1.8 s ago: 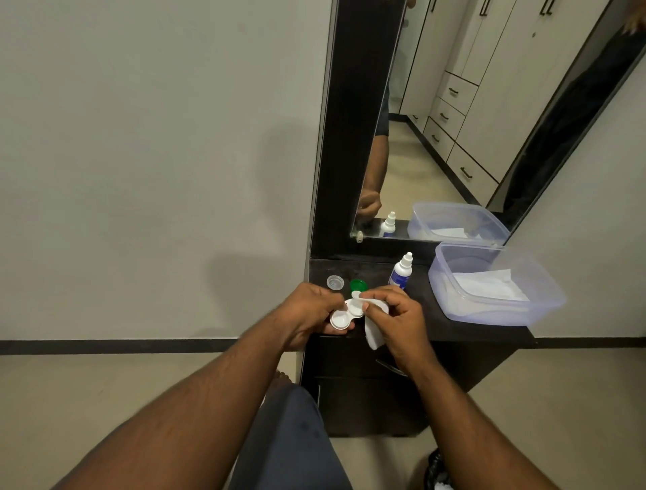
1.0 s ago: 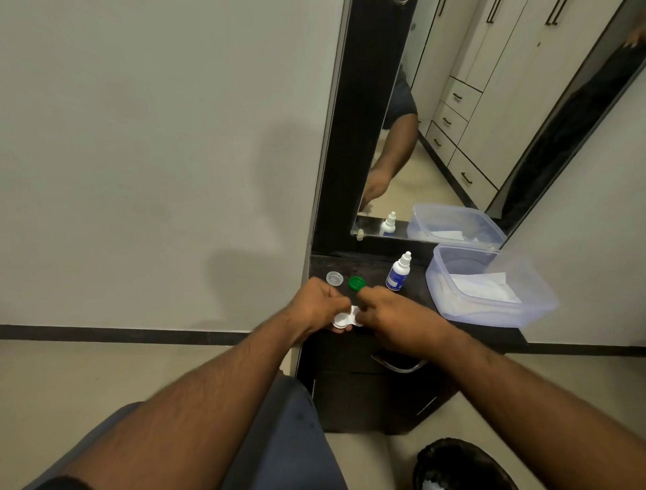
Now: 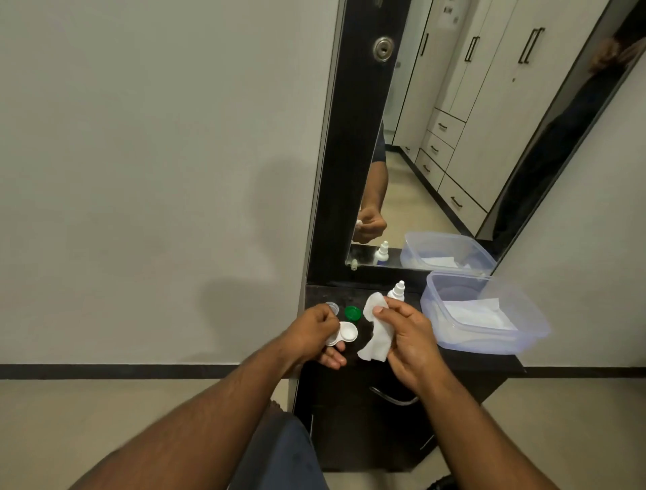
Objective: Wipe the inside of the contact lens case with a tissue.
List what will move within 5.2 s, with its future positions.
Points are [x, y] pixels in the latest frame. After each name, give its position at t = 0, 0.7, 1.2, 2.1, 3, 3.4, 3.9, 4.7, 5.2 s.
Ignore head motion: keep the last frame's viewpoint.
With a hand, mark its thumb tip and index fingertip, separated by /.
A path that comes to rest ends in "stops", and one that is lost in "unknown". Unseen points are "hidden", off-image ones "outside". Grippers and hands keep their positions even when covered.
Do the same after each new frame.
white contact lens case: [342, 333] [341, 342] [343, 350] [343, 350] [339, 351] [340, 351] [337, 351] [343, 353] [344, 355]
white tissue: [378, 329] [346, 337] [350, 348] [350, 346] [373, 393] [379, 357] [344, 346] [394, 352] [350, 345]
left hand: [336, 318]/[339, 327] [339, 327]/[342, 335] [342, 333]/[343, 337] [342, 336]/[343, 340] [340, 339]/[342, 340] [338, 338]/[342, 338] [340, 339]/[344, 339] [340, 341]/[342, 343] [342, 343]/[345, 348]
right hand: [373, 310]/[375, 300] [355, 348]/[342, 338] [358, 353]/[350, 352] [363, 346]/[346, 344] [356, 357]/[350, 348] [380, 336]/[375, 323] [364, 366]/[350, 353] [381, 325]/[375, 321] [351, 340]/[341, 333]

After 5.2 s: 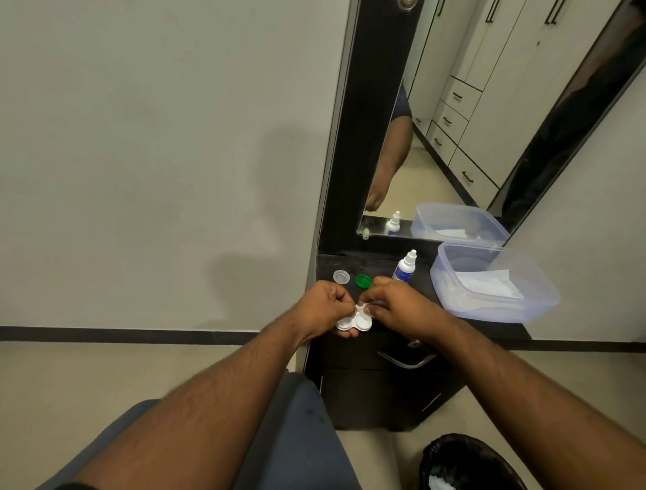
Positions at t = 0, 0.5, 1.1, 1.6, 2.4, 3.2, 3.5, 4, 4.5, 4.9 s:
white contact lens case: [355, 320] [355, 320] [355, 319] [350, 306] [343, 298] [346, 301] [348, 303] [347, 284] [365, 293] [358, 296]
white tissue: [361, 310] [399, 343] [383, 337] [382, 326] [366, 321] [367, 326] [368, 329] [383, 306] stops
left hand: [354, 309]/[357, 313] [352, 307]/[356, 311] [351, 306]/[356, 310] [345, 295]/[351, 297] [337, 291]/[341, 291] [340, 294]/[342, 290] [341, 295]/[343, 293] [341, 286]/[345, 285] [352, 288]/[361, 292] [357, 300]/[352, 277]
right hand: [362, 305]/[353, 299] [372, 307]/[364, 302] [373, 311]/[368, 305] [369, 298]/[366, 296] [356, 292]/[353, 289] [360, 302]/[350, 294] [358, 305]/[350, 298] [382, 284]/[380, 279] [376, 287]/[375, 282] [376, 290]/[377, 282]

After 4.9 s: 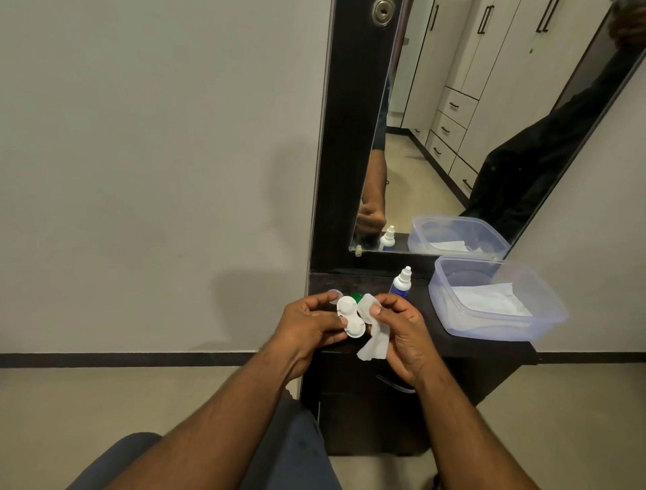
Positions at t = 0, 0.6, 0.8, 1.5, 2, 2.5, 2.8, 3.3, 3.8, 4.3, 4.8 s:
white contact lens case: [350, 317] [334, 316] [334, 315] [334, 316] [333, 317] [334, 316] [334, 317] [332, 315] [337, 320] [340, 326] [342, 329]
white tissue: [374, 330] [368, 335] [372, 331] [371, 343] [371, 346] [372, 348] [370, 348] [362, 348] [368, 347] [345, 335] [347, 338]
left hand: [348, 322]/[344, 297] [334, 326]/[330, 316] [335, 324]/[330, 316] [334, 324]/[328, 314] [333, 323]/[327, 315] [333, 323]/[327, 315] [333, 324]/[327, 316] [334, 324]/[328, 316] [336, 328]/[335, 318] [335, 327]/[338, 324] [333, 328]/[338, 326]
right hand: [369, 311]/[370, 303] [359, 311]/[358, 305] [358, 307]/[355, 305] [353, 321]/[350, 315] [352, 322]/[350, 318] [353, 322]/[351, 318] [351, 324]/[350, 319] [347, 330]/[345, 325] [355, 320]/[347, 313] [354, 328]/[344, 327] [356, 329]/[344, 332]

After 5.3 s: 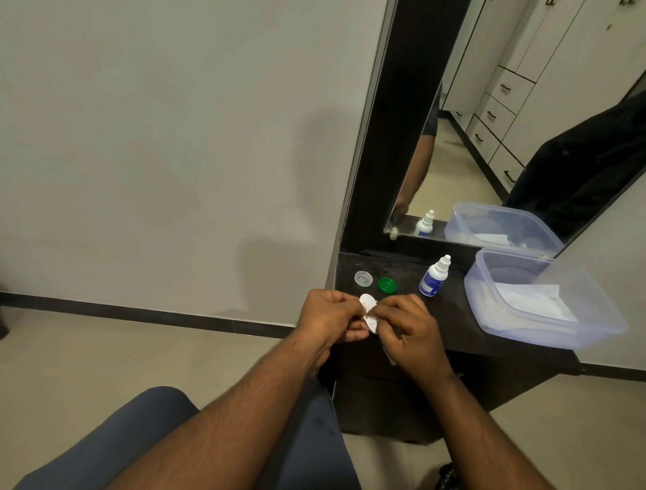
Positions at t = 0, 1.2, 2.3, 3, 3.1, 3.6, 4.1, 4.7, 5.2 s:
white contact lens case: [369, 313] [370, 315] [372, 319] [371, 323] [372, 320] [372, 317] [371, 313] [369, 308] [377, 299]
white tissue: [389, 355] hidden [401, 330] [391, 331] [394, 324] [397, 317] [397, 324] [398, 315] [397, 325]
left hand: [362, 310]/[366, 309] [365, 308]/[366, 307] [364, 316]/[366, 312] [364, 314]/[368, 312] [363, 315]/[366, 313] [363, 315]/[367, 312] [361, 314]/[366, 310] [363, 311]/[366, 306] [369, 300]/[380, 290]
right hand: [380, 316]/[370, 314] [376, 318]/[369, 315] [380, 295]/[378, 291] [366, 298]/[358, 295] [375, 295]/[366, 291] [381, 298]/[378, 293] [385, 304]/[384, 301] [393, 298]/[399, 294] [392, 304]/[397, 295]

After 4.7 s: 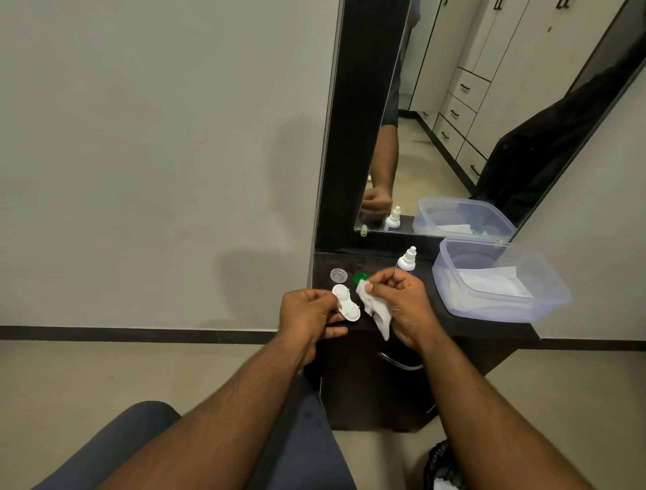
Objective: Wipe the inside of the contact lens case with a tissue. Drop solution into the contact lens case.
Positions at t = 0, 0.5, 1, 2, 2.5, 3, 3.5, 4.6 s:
white tissue: [376, 308] [376, 318] [376, 317] outside stops
solution bottle with blue label: [406, 264] [406, 264] [406, 264] [406, 264] [406, 264] [406, 264] [393, 270] [394, 271]
small white bottle cap: [411, 253] [411, 253] [411, 253] [411, 253] [411, 253] [411, 253] [396, 258] [396, 255]
left hand: [338, 305]/[341, 300] [344, 294]/[353, 284] [331, 282]/[339, 271] [479, 460]/[486, 449] [460, 369]/[462, 366] [383, 257]/[389, 242] [397, 259]/[408, 242] [399, 260]/[403, 237]
right hand: [366, 291]/[370, 286] [365, 296]/[369, 287] [369, 295]/[372, 287] [527, 460]/[522, 454] [467, 358]/[469, 355] [388, 272]/[421, 253] [381, 278]/[385, 266] [384, 278]/[384, 265]

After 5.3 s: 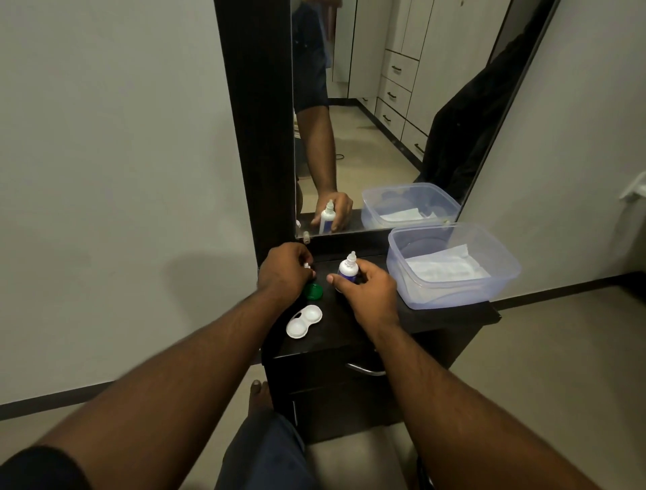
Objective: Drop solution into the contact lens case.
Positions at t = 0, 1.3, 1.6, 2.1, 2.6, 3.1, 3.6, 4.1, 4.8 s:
solution bottle with blue label: [348, 272] [363, 266] [360, 266] [328, 285] [318, 289] [318, 291] [317, 291] [321, 288] [327, 284]
left hand: [314, 272]/[312, 263] [299, 341]/[295, 309] [299, 338]/[293, 307] [301, 337]/[296, 311] stops
right hand: [331, 277]/[349, 258] [349, 276]/[358, 262] [342, 275]/[351, 258] [322, 273]/[320, 275] [307, 282]/[311, 284] [305, 282]/[308, 284] [305, 283]/[308, 283] [309, 283]/[315, 281] [315, 277]/[320, 278]

